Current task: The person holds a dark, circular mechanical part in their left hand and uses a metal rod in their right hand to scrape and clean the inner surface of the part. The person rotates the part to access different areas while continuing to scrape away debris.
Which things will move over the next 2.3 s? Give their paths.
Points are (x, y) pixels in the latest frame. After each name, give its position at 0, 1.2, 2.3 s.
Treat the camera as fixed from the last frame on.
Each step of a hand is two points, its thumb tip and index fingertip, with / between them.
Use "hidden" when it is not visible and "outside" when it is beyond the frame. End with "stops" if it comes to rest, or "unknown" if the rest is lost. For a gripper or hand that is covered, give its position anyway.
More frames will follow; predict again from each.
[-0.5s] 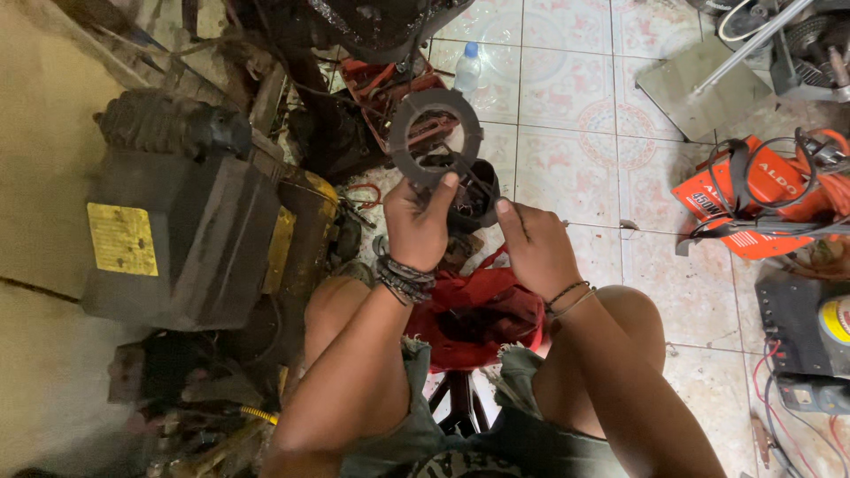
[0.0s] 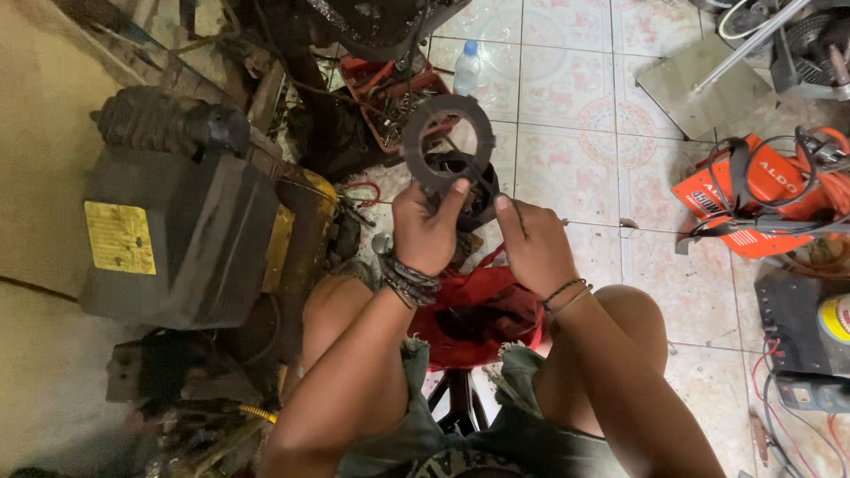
dark ring-shaped clutch plate: (448, 142) (446, 142) (398, 122)
left hand: (453, 185)/(456, 175) (453, 181)/(459, 183) (417, 166)/(420, 155)

